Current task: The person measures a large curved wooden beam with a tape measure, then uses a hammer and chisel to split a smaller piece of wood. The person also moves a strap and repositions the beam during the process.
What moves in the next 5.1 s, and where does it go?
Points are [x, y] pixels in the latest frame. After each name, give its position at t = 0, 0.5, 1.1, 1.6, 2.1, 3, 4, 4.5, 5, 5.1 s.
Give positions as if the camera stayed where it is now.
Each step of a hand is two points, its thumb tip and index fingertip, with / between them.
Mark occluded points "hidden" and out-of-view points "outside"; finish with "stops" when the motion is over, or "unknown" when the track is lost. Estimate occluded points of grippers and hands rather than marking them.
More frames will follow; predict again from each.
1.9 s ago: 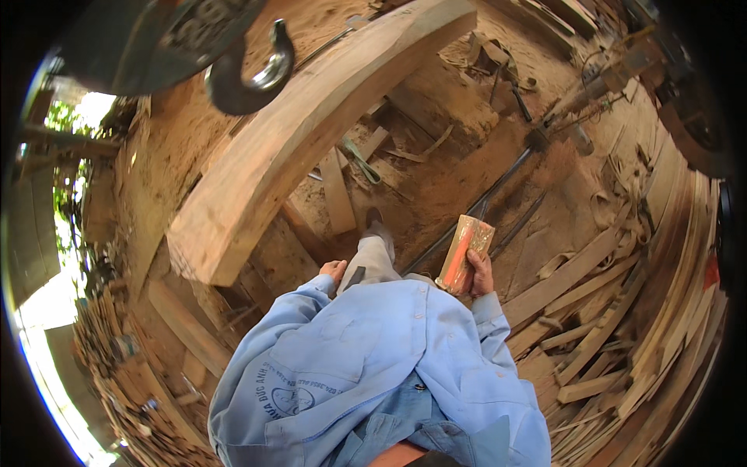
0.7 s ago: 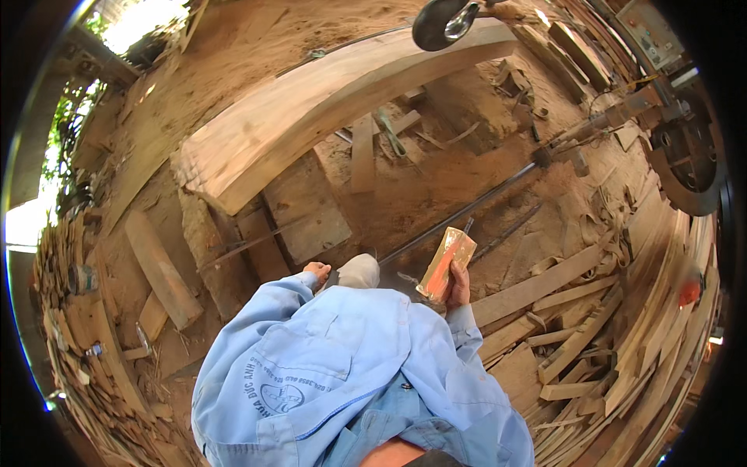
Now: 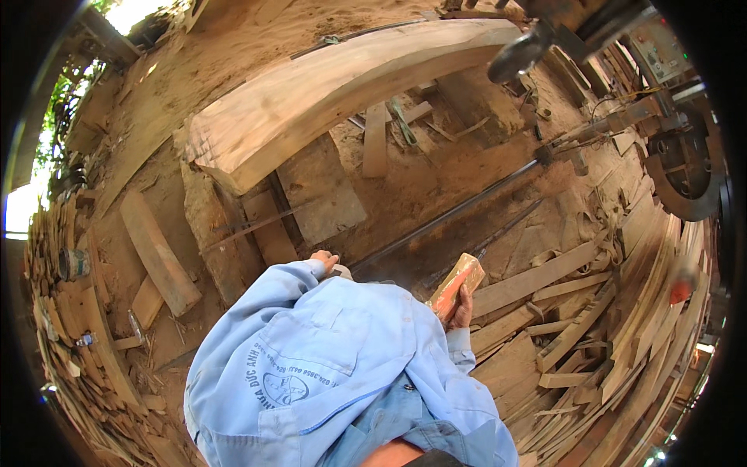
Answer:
orange plastic-wrapped hoist remote control: [455, 288] [414, 285] [414, 286] [411, 286] [407, 291] [407, 289] [411, 283] [410, 290] [408, 297] [408, 298]
left hand: [338, 257]/[331, 259] [309, 261]/[304, 265] [325, 239]/[321, 241] [311, 254]/[305, 258] [323, 247]/[318, 249] [321, 247]/[315, 248] [323, 244]/[317, 244] [326, 236]/[319, 235] stops
right hand: [463, 286]/[458, 276] [420, 288]/[417, 277] [420, 294]/[414, 281] [415, 292]/[414, 280] [411, 295]/[411, 284] [410, 293]/[410, 282] [413, 286]/[412, 276] [412, 291]/[415, 278] [409, 298]/[412, 286] [410, 298]/[412, 287]

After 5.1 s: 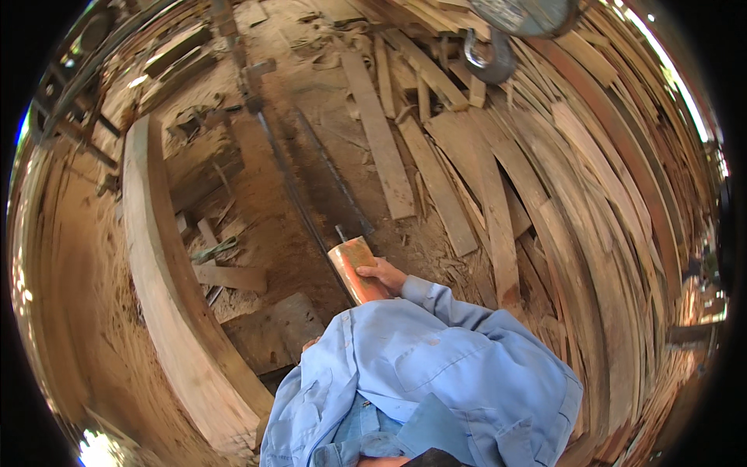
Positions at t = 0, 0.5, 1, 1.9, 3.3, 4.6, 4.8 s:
orange plastic-wrapped hoist remote control: [360, 271] [349, 276] [344, 276] [337, 277] [335, 276] [433, 104] [444, 69]
left hand: [319, 334]/[319, 340] [327, 334]/[329, 339] [332, 336]/[330, 335] [334, 334]/[337, 339] [339, 335]/[340, 337] [337, 211]/[331, 219] [329, 191]/[327, 194]
right hand: [358, 271]/[351, 265] [363, 267]/[357, 266] [366, 263]/[359, 262] [361, 248]/[353, 251] [361, 252]/[353, 255] [449, 120]/[442, 123] [460, 83]/[454, 88]

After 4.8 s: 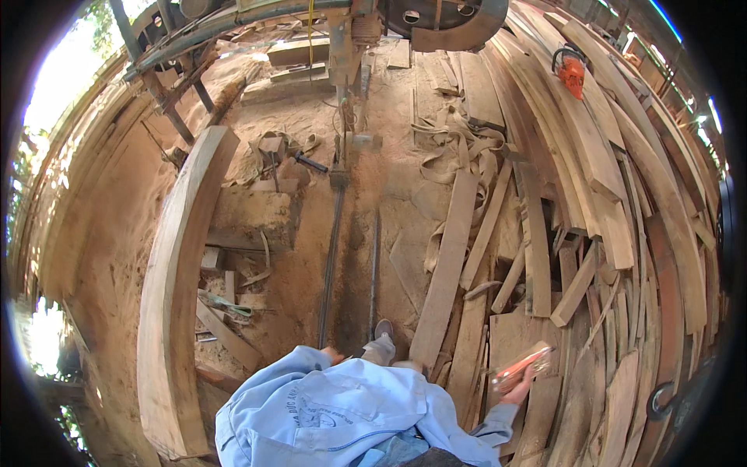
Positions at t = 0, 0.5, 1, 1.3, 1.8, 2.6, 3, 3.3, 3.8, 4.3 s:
orange plastic-wrapped hoist remote control: [522, 367] [598, 257] [610, 235] [613, 245] [615, 219] hidden hidden hidden hidden hidden
left hand: [339, 359]/[338, 358] [367, 287]/[363, 288] [384, 268]/[381, 275] [395, 258]/[390, 262] [411, 233]/[405, 243] [368, 224]/[374, 229] [421, 202]/[428, 208] [397, 186]/[403, 190] [384, 180]/[388, 185] [372, 229]/[380, 233]
right hand: [533, 368]/[525, 359] [599, 267]/[596, 266] [610, 244]/[606, 243] [613, 258]/[612, 261] [539, 198]/[539, 201] [373, 49]/[371, 48] [370, 48]/[364, 48] [372, 47]/[365, 47] [355, 61]/[351, 58] [329, 135]/[326, 136]

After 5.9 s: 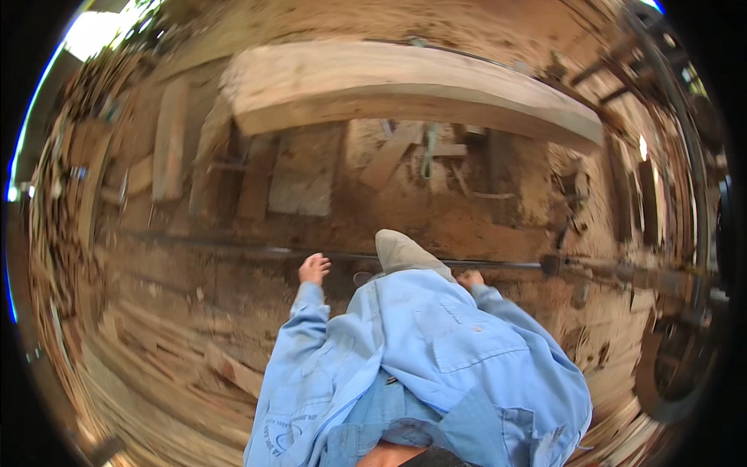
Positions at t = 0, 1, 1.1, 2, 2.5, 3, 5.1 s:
metal measuring tape strip: hidden [110, 210] [110, 210] [110, 210] [110, 210] [110, 210] [100, 139]
left hand: [318, 258]/[321, 257] [286, 319]/[290, 323] [277, 329]/[280, 334] [167, 295]/[171, 298] [138, 240]/[140, 241] [148, 227]/[150, 228] [95, 171]/[96, 171]
right hand: [459, 280]/[459, 279] [244, 195]/[248, 194] [255, 210]/[259, 209] [151, 204]/[152, 204] [143, 194]/[145, 194] [141, 212]/[142, 208] [98, 154]/[99, 156]

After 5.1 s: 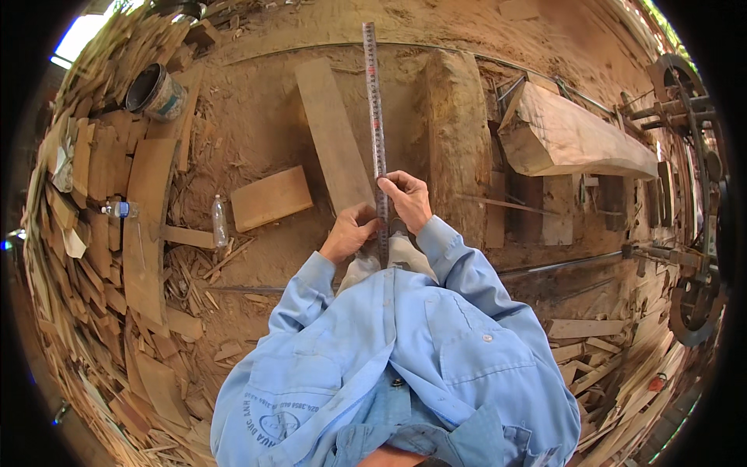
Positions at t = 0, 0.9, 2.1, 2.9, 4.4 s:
metal measuring tape strip: [377, 140] [328, 187] [378, 174] [422, 181] [593, 248]
left hand: [383, 221]/[380, 221] [293, 165]/[297, 166] [311, 182]/[312, 180] [335, 182]/[337, 181] [560, 208]/[557, 206]
right hand: [381, 181]/[380, 183] [389, 208]/[390, 206] [364, 217]/[371, 175] [448, 220]/[444, 213] [588, 284]/[588, 282]

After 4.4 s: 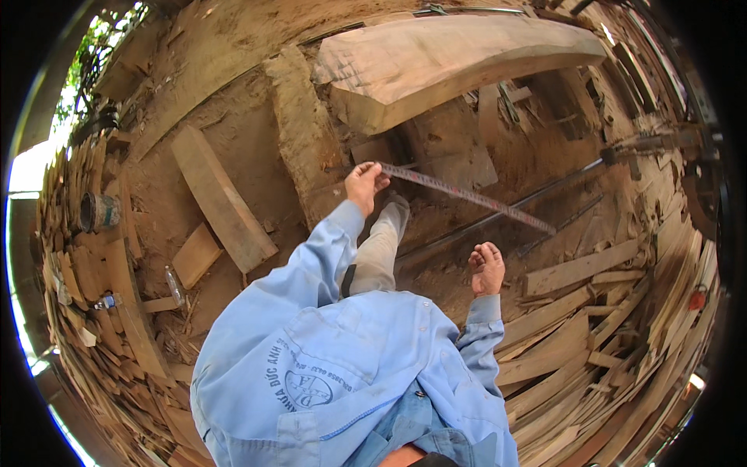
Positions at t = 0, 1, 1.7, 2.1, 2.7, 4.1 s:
metal measuring tape strip: [465, 194] [421, 88] [420, 87] [416, 90] [417, 87] [502, 65]
left hand: [378, 167]/[375, 165] [369, 113]/[369, 114] [369, 112]/[367, 114] [361, 113]/[360, 116] [349, 120]/[348, 121] [465, 75]/[462, 76]
right hand: [485, 247]/[486, 244] [486, 177]/[486, 179] [488, 133]/[487, 137] [491, 74]/[492, 75] [471, 68]/[470, 70] [558, 182]/[559, 183]

